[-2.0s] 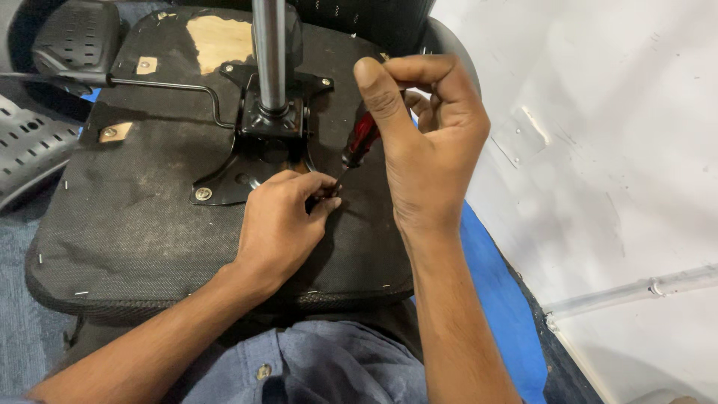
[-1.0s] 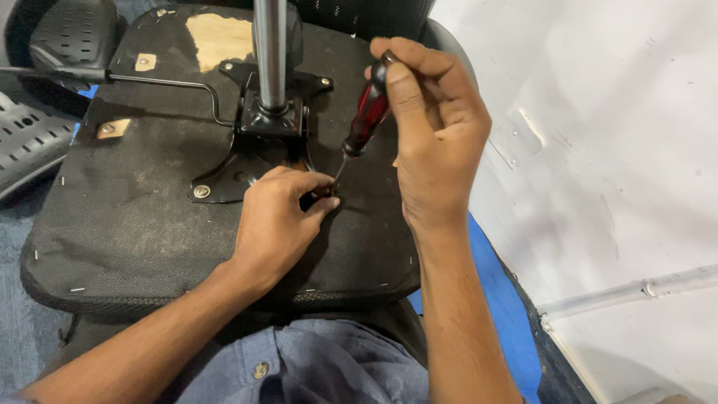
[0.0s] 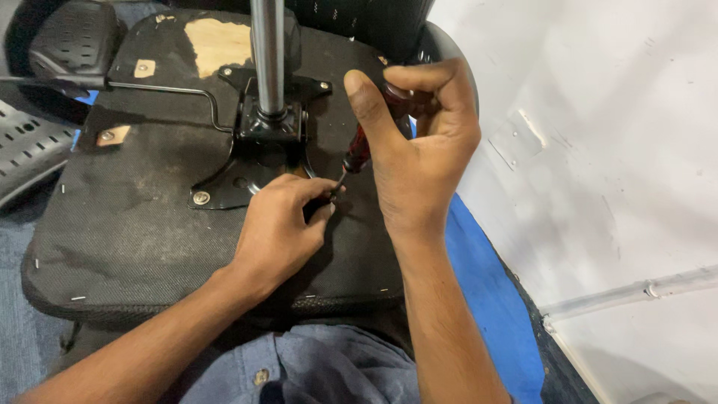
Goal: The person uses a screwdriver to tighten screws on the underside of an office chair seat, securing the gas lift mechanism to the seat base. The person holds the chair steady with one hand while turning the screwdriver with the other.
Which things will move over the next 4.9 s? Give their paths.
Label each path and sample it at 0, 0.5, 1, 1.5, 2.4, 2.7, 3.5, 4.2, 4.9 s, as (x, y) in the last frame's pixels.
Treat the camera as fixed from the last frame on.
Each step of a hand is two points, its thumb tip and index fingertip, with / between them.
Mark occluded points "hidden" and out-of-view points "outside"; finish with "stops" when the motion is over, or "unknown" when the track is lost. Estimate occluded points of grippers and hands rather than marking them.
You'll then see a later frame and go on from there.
red and black screwdriver: (360, 146) (362, 143) (361, 141) (357, 140) (372, 127) (375, 134) (377, 139) (391, 130) (372, 142)
right hand: (359, 81)/(386, 78) (365, 81)/(389, 82) (366, 75)/(394, 75) (366, 81)/(389, 79) (398, 80)/(410, 62) (396, 76)/(408, 64) (395, 69)/(420, 79) (429, 90)/(419, 78) (387, 78)/(409, 87)

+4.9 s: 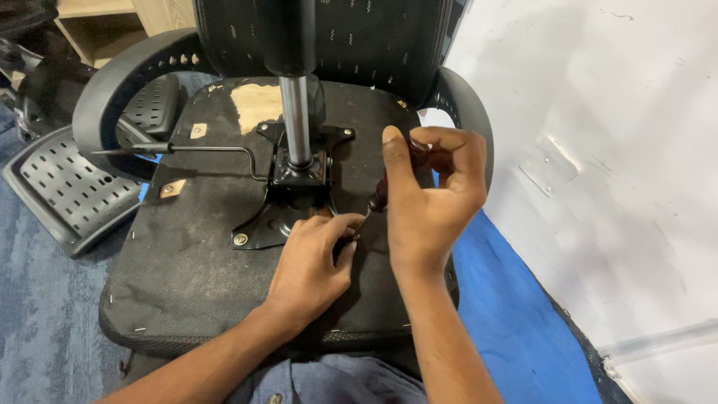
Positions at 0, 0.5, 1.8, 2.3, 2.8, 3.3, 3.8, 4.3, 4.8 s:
red and black screwdriver: (383, 189) (385, 185) (373, 176) (370, 178) (372, 187) (370, 187) (373, 180) stops
right hand: (392, 134)/(412, 140) (395, 122)/(415, 132) (394, 139)/(388, 119) (379, 127)/(389, 120) (373, 131)/(391, 138) (369, 128)/(392, 125) (389, 126)/(393, 129) (386, 138)/(385, 140) (382, 136)/(384, 130)

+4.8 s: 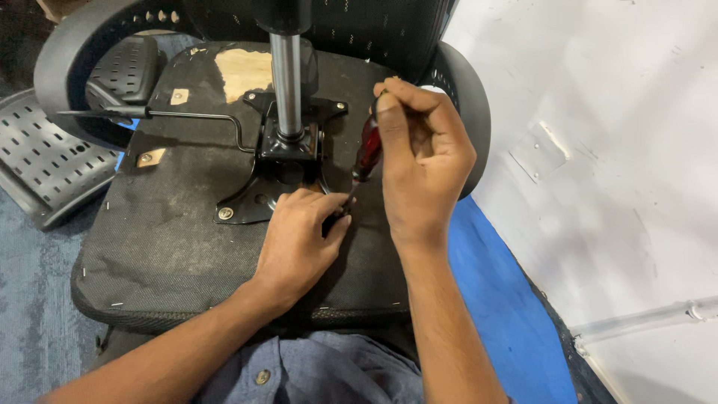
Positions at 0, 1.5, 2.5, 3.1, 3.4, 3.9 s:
right hand: (385, 105)/(386, 98) (373, 97)/(394, 95) (378, 109)/(381, 104) (366, 109)/(381, 110) (370, 108)/(374, 99) (361, 110)/(377, 108)

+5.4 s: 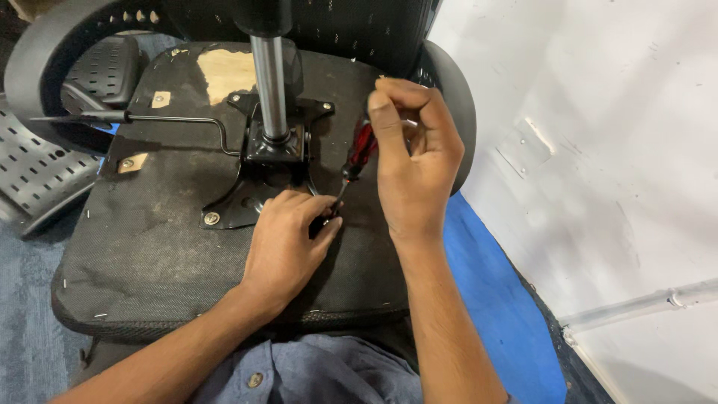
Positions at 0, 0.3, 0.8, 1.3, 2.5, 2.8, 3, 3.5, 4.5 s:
red and black screwdriver: (361, 147) (362, 152) (366, 152) (356, 148) (359, 153) (360, 158) (357, 147) (354, 150) (349, 161)
right hand: (376, 93)/(378, 85) (365, 98)/(380, 93) (382, 90)/(386, 88) (367, 102)/(370, 98) (364, 98)/(372, 87) (360, 102)/(377, 101) (368, 102)/(372, 96) (358, 100)/(362, 97) (345, 104)/(364, 105)

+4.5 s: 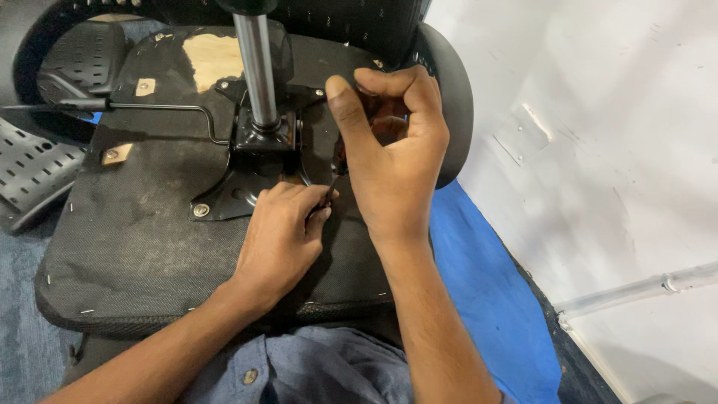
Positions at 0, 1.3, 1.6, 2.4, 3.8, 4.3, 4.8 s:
red and black screwdriver: (341, 150) (345, 135) (352, 141) (346, 146) (349, 138) (339, 136) (210, 109)
left hand: (328, 211)/(330, 197) (327, 212)/(325, 192) (328, 214)/(326, 192) (327, 213)/(327, 191) (330, 214)/(324, 194) (325, 209)/(325, 193) (213, 200)/(205, 174)
right hand: (336, 89)/(356, 90) (352, 78)/(362, 71) (351, 84)/(364, 79) (339, 81)/(360, 82) (355, 93)/(359, 86) (327, 99)/(347, 74) (201, 70)/(211, 46)

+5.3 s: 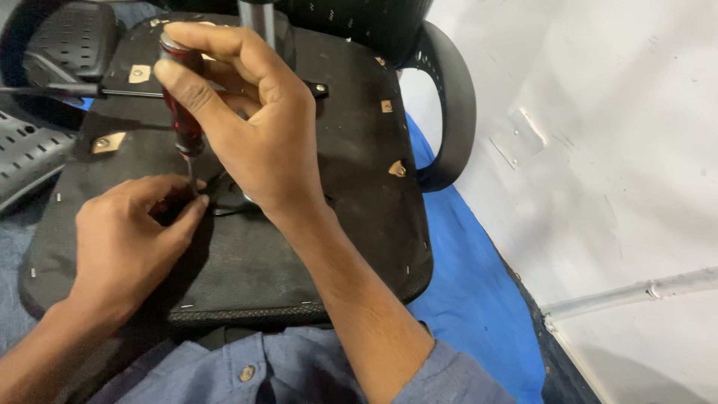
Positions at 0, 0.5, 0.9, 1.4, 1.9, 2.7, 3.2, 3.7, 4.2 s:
red and black screwdriver: (184, 114) (167, 133) (152, 107) (198, 129) (187, 128) (175, 120) (184, 118) stops
left hand: (200, 202)/(192, 184) (201, 205)/(188, 190) (197, 215)/(190, 196) (205, 206)/(194, 189) (206, 207)/(199, 187) (208, 207)/(194, 190) (212, 206)/(196, 196) (208, 207)/(190, 199) (210, 204)/(194, 189)
right hand: (168, 81)/(182, 62) (124, 78)/(147, 72) (96, 99)/(131, 82) (172, 87)/(198, 67) (153, 71)/(166, 68) (163, 66)/(156, 57) (174, 63)/(170, 55) (178, 65)/(165, 54) (183, 59)/(170, 51)

